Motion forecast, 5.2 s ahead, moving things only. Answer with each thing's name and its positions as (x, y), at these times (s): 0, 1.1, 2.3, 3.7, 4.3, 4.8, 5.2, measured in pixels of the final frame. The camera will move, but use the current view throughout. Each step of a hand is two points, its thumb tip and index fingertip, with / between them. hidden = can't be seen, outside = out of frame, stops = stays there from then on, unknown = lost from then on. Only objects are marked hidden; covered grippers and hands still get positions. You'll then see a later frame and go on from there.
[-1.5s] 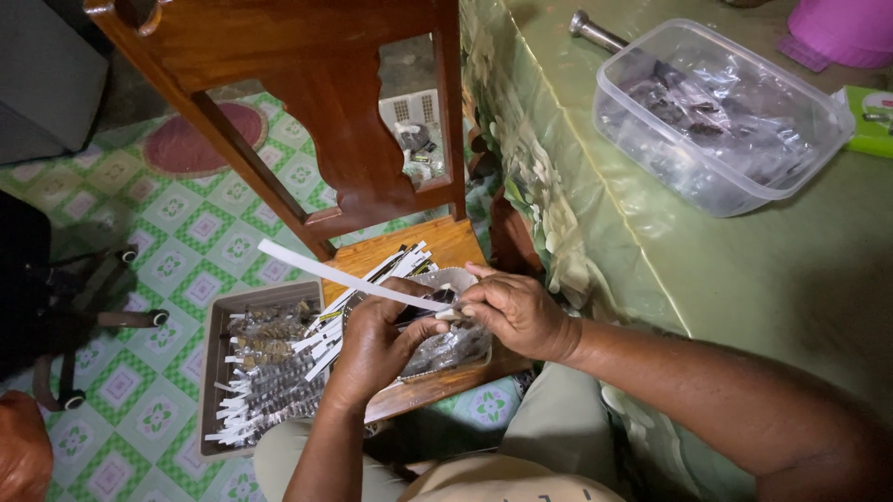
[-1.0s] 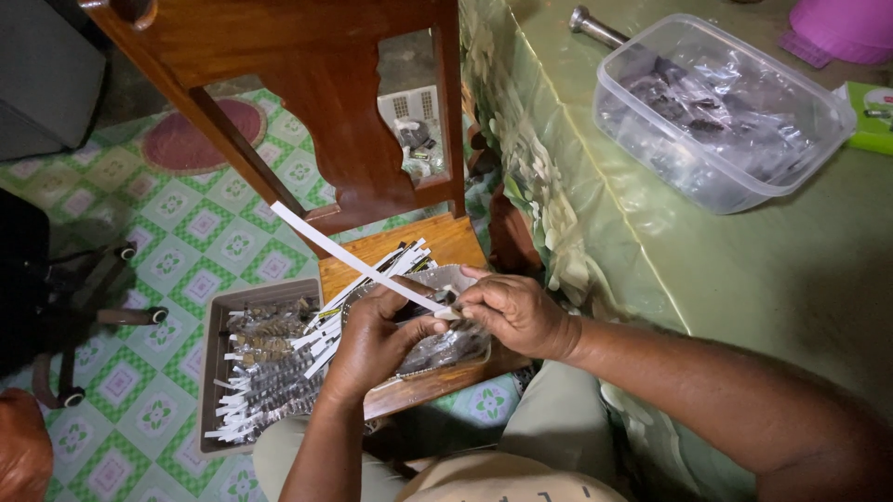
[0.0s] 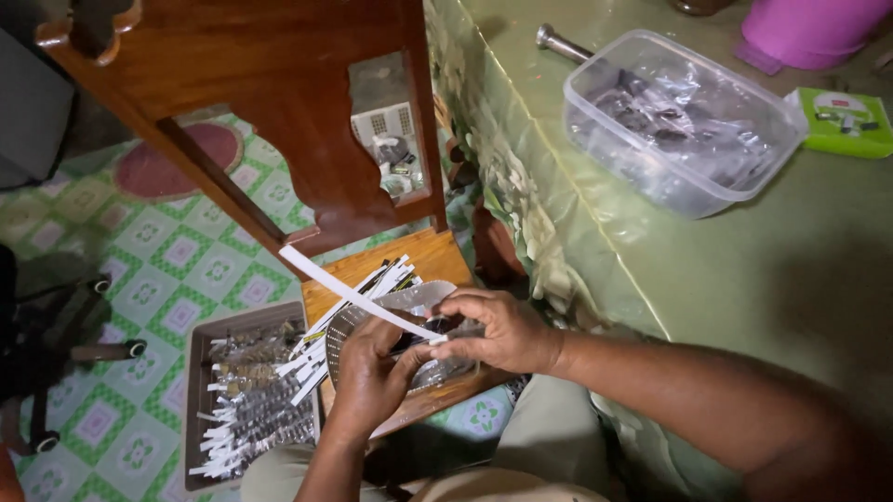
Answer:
long white strip with attached spice packets: (393, 318) (418, 285) (431, 247) stops
small dark stapler: (416, 332) (372, 330) hidden hidden hidden hidden hidden
left hand: (438, 347)/(430, 315) (413, 335)/(393, 320) (351, 396)/(336, 402) (383, 370)/(381, 367) (377, 371)/(380, 367) (371, 364)/(373, 370) (393, 343)/(395, 328)
right hand: (437, 354)/(429, 314) (450, 324)/(441, 294) (455, 286)/(457, 280) (457, 288)/(459, 280) (457, 285)/(460, 278) (456, 284)/(457, 278) (456, 285)/(452, 270)

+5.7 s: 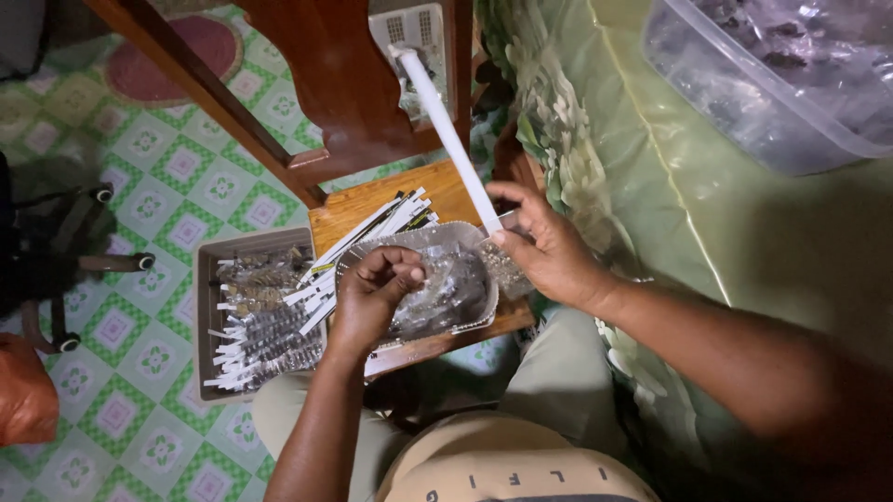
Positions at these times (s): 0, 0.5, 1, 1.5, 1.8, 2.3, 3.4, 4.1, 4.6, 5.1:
long white strip with attached spice packets: (474, 185) (476, 190) (475, 176) (466, 197) (473, 197) (475, 201) (468, 203) (481, 195) (467, 200) (465, 208)
small clear spice packet: (430, 276) (457, 263) (465, 267) (456, 269) (462, 268) (463, 271) (464, 268) (444, 267) (471, 267) (478, 269)
left hand: (423, 274)/(419, 257) (444, 261)/(434, 241) (453, 275)/(455, 261) (416, 264)/(414, 243) (458, 283)/(421, 231) (480, 288)/(440, 238) (451, 278)/(454, 250) (415, 269)/(414, 270) (463, 255)/(457, 252) (466, 250)/(459, 240)
right hand: (497, 237)/(490, 189) (481, 259)/(470, 245) (484, 263)/(467, 237) (481, 260)/(480, 257) (489, 254)/(490, 254) (493, 257)/(495, 259) (488, 261)/(491, 263) (500, 246)/(476, 243) (489, 242)/(476, 222) (493, 246)/(464, 197)

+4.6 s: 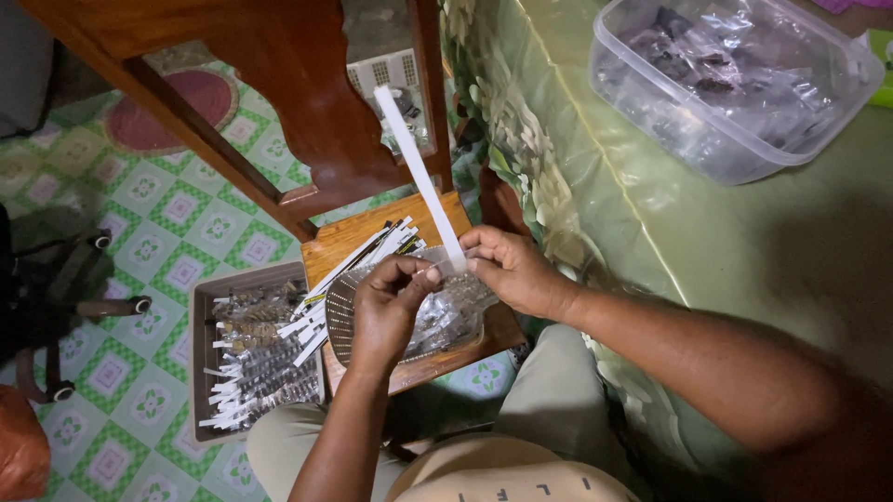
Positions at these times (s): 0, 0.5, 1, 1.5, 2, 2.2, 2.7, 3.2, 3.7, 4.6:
long white strip with attached spice packets: (442, 223) (439, 230) (431, 229) (435, 237) (424, 232) (425, 232) (422, 233) (425, 237) (427, 227) (447, 206)
small clear spice packet: (449, 284) (455, 286) (453, 285) (454, 289) (455, 284) (457, 282) (458, 282) (464, 277) (464, 274) (472, 257)
left hand: (440, 274)/(434, 271) (443, 268)/(436, 259) (441, 269)/(437, 264) (441, 265)/(438, 264) (440, 261)/(440, 265) (440, 261)/(442, 264) (436, 263)/(439, 264) (438, 266)/(444, 268) (290, 297)/(291, 288) (353, 357)/(342, 358)
right hand: (466, 261)/(452, 243) (468, 264)/(437, 219) (469, 272)/(430, 216) (467, 274)/(427, 215) (455, 284)/(451, 267) (455, 274)/(457, 268) (458, 277)/(456, 264) (466, 273)/(464, 264) (463, 264)/(465, 262) (473, 252)/(473, 248)

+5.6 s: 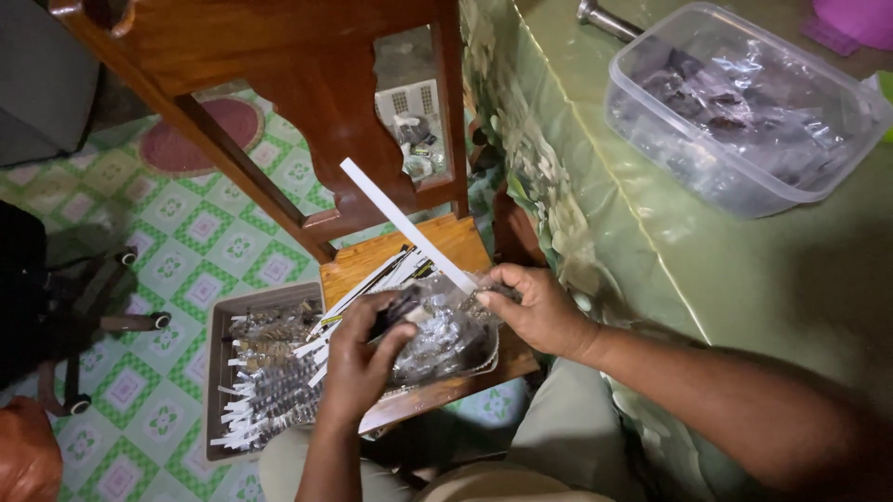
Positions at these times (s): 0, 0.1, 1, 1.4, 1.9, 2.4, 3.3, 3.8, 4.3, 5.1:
long white strip with attached spice packets: (438, 258) (437, 261) (419, 290) (419, 296) (423, 297) (425, 298) (447, 263) (460, 244) (474, 238) (488, 237)
small dark stapler: (398, 308) (407, 307) (430, 309) (432, 308) (432, 315) (436, 316) (397, 305) (321, 363) (338, 375) (368, 395)
left hand: (412, 328)/(403, 301) (427, 325)/(414, 296) (452, 327)/(428, 316) (453, 322)/(444, 295) (465, 324)/(439, 310) (473, 326)/(452, 311) (423, 314)/(403, 293) (334, 360)/(330, 366) (370, 386)/(359, 392) (321, 373)/(308, 370)
right hand: (480, 296)/(480, 293) (480, 297)/(479, 293) (479, 310)/(474, 302) (480, 311)/(473, 301) (466, 334)/(467, 266) (468, 325)/(470, 295) (478, 302)/(473, 276) (484, 289)/(478, 272) (494, 273)/(488, 271) (499, 263)/(499, 257)

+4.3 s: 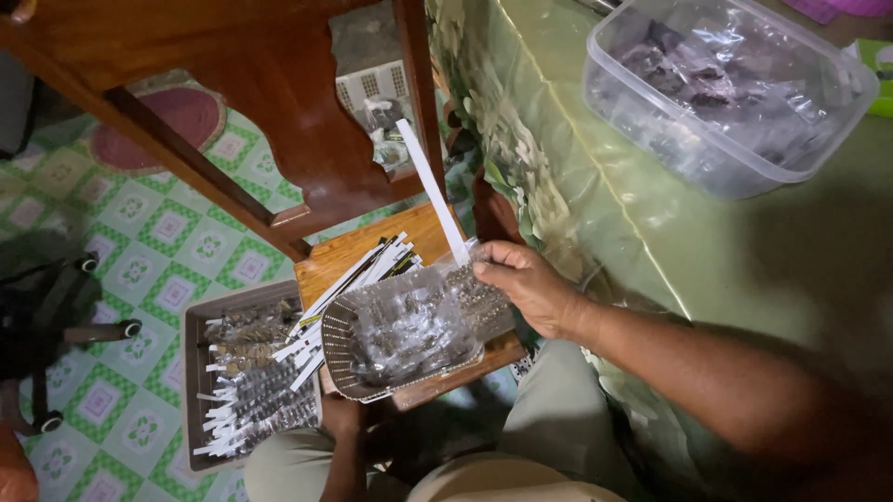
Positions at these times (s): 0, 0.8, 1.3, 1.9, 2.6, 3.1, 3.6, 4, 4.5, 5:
long white strip with attached spice packets: (452, 231) (467, 230) (469, 253) (422, 311) (428, 336) (438, 334) (518, 330) (547, 322) (550, 326) (516, 323)
small dark stapler: (321, 378) (353, 400) stops
left hand: (356, 384)/(345, 390) (302, 378)/(288, 375) (448, 412)/(435, 344) (418, 431)/(386, 369) (422, 453)/(422, 431) (424, 451)/(429, 432) (460, 427)/(478, 416) (379, 347)/(378, 329) (381, 321)/(378, 322) (374, 322)/(388, 300)
right hand: (475, 267)/(469, 266) (480, 256)/(479, 251) (481, 271)/(481, 265) (441, 320)/(437, 311) (455, 392)/(442, 334) (456, 405)/(447, 345) (510, 363)/(500, 360) (548, 347)/(542, 338) (548, 352)/(542, 344) (518, 353)/(524, 319)

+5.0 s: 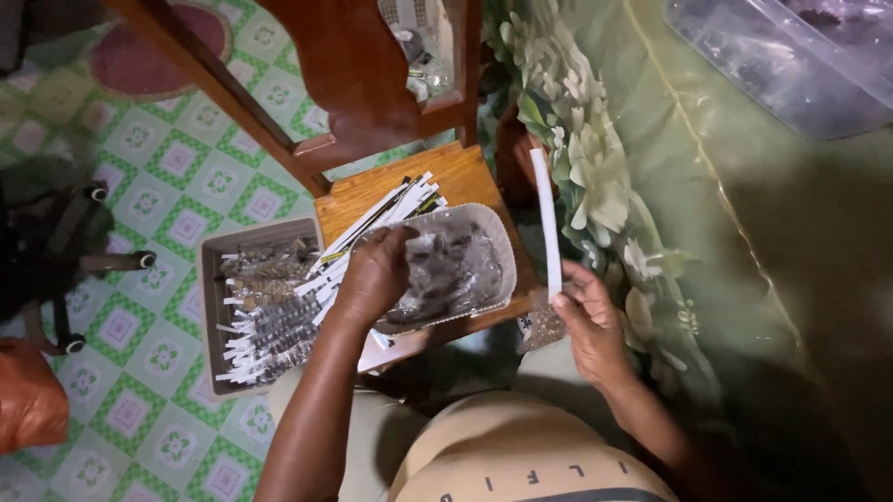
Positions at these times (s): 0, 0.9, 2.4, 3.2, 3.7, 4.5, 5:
long white strip with attached spice packets: (554, 265) (537, 245) (534, 248) (505, 247) (475, 268) (455, 287) (443, 311)
small clear spice packet: hidden hidden hidden (385, 342) (385, 345) (438, 349) (436, 367)
left hand: (402, 258)/(418, 237) (427, 243)/(432, 231) (428, 267)/(421, 243) (376, 307)/(373, 300) (387, 335)/(373, 322) (408, 380)/(433, 347) (419, 371)/(444, 367)
right hand: (554, 295)/(562, 261) (537, 281)/(523, 270) (534, 285)/(521, 276) (504, 290)/(490, 278) (476, 320)/(462, 302) (455, 347)/(448, 328) (469, 345)/(467, 345)

